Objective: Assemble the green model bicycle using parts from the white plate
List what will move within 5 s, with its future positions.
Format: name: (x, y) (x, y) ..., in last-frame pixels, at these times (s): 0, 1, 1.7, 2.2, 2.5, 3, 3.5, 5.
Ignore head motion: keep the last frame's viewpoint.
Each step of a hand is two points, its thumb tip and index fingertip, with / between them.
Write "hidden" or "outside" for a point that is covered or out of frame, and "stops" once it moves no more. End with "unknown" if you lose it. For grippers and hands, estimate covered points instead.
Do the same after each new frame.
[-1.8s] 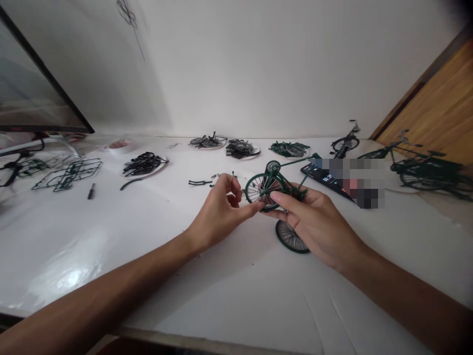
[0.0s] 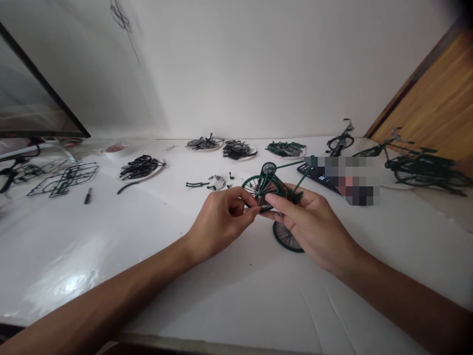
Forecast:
green model bicycle frame with rear wheel: (271, 185) (269, 186) (263, 197) (261, 206) (271, 192) (275, 189) (276, 190) (274, 194)
left hand: (258, 208)/(254, 213) (254, 191)/(243, 180) (259, 199)/(255, 198) (259, 199)/(253, 206) (227, 170)/(230, 180) (220, 185)/(222, 187) (224, 189)/(229, 190) (214, 188)/(221, 185)
right hand: (269, 193)/(265, 190) (268, 193)/(264, 186) (262, 202)/(258, 201) (259, 206)/(254, 208) (270, 191)/(267, 189) (275, 181)/(274, 191) stops

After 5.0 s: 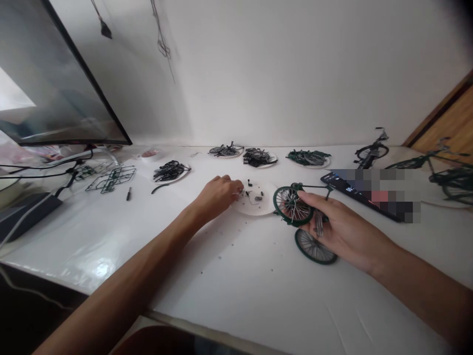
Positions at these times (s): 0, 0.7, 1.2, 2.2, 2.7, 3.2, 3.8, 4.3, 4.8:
green model bicycle frame with rear wheel: (297, 203) (301, 199) (326, 182) (333, 178) (328, 179) (327, 180) (323, 181) (318, 184) (305, 191)
left hand: (235, 193)/(241, 191) (242, 195)/(248, 192) (223, 182)/(228, 180) (217, 196)/(231, 206) (223, 195)/(242, 193) (229, 194)/(236, 194) (243, 192)/(243, 194) (230, 179)/(231, 177) (242, 192)/(252, 185)
right hand: (296, 191)/(294, 202) (301, 188)/(303, 198) (326, 172)/(331, 174) (335, 172)/(337, 170) (331, 173)/(330, 172) (328, 173)/(329, 173) (325, 174)/(325, 175) (320, 177)/(323, 178) (307, 181)/(313, 184)

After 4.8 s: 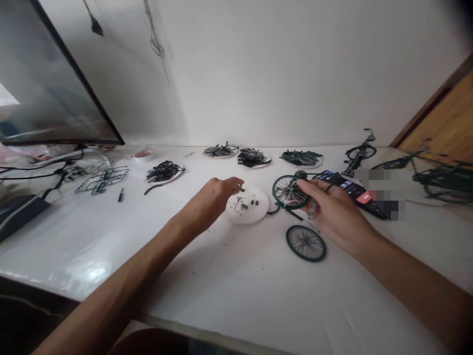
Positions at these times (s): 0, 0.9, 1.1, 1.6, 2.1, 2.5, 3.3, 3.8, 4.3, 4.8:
green model bicycle frame with rear wheel: (296, 190) (299, 189) (295, 190) (293, 193) (292, 193) (289, 197) (285, 200) (285, 198) (284, 200) (284, 203)
left hand: (235, 192)/(245, 185) (288, 226)/(288, 229) (298, 250)/(293, 255) (288, 242)/(285, 248) (283, 236)/(281, 241) (281, 223)/(288, 228) (286, 223)/(290, 231) (282, 221)/(288, 231) (273, 213)/(278, 220) (274, 216)/(275, 220)
right hand: (298, 181)/(304, 184) (303, 177)/(306, 185) (296, 179)/(302, 191) (295, 181)/(300, 193) (294, 182)/(300, 197) (289, 187)/(292, 202) (284, 191)/(289, 206) (283, 191)/(287, 206) (280, 194)/(286, 207) (279, 195)/(288, 209)

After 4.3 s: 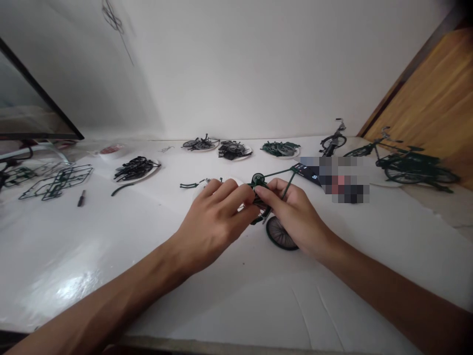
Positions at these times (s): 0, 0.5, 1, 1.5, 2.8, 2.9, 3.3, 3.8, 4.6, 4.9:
green model bicycle frame with rear wheel: (260, 191) (260, 194) (268, 185) (261, 185) (253, 191) stops
left hand: (248, 205)/(255, 212) (250, 209)/(251, 213) (259, 215)/(255, 221) (258, 208)/(257, 201) (252, 210)/(251, 223) (253, 212)/(253, 224) (256, 210)/(255, 222) (255, 210)/(258, 218) (251, 211)/(259, 220) (250, 212)/(260, 221)
right hand: (256, 185)/(263, 198) (255, 186)/(265, 199) (265, 178)/(271, 192) (262, 176)/(268, 189) (252, 182)/(266, 194) (252, 182)/(267, 194) (254, 181)/(266, 194) (254, 182)/(268, 194) (255, 182)/(268, 195) (254, 183)/(265, 195)

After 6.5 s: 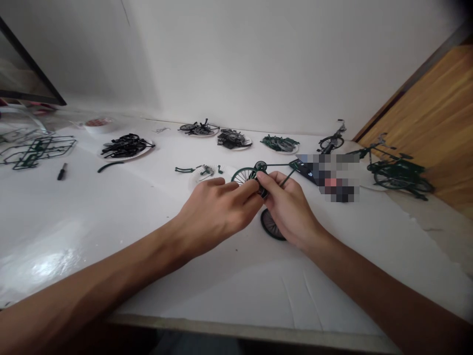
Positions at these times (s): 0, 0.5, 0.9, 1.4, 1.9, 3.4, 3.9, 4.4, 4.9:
left hand: (242, 194)/(247, 203) (252, 198)/(244, 211) (246, 198)/(245, 206) (247, 200)/(242, 205) (249, 205)/(245, 207) (251, 216)/(246, 215) (253, 221)/(248, 217) (254, 216)/(249, 215) (248, 197)/(250, 199)

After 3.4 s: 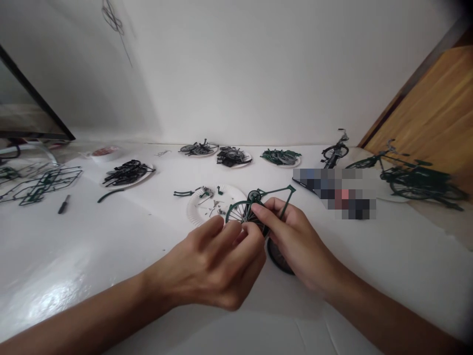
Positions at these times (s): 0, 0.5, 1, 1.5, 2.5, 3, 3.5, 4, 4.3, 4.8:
green model bicycle frame with rear wheel: (255, 210) (254, 209) (255, 210) (258, 209) (255, 217) (250, 205) (247, 203) (243, 199) stops
left hand: (253, 250)/(247, 249) (255, 256)/(249, 252) (255, 250)/(250, 249) (247, 229)/(249, 230) (256, 232)/(249, 219) (249, 216)/(245, 211) (247, 213)/(241, 208) (244, 210)/(238, 206) stops
right hand: (252, 202)/(263, 217) (253, 203)/(261, 216) (253, 203)/(263, 216) (256, 200)/(264, 214) (248, 211)/(262, 222) (245, 225)/(247, 214) (247, 223)/(254, 221) (250, 221)/(254, 228) (252, 218)/(260, 230) (253, 211)/(262, 223)

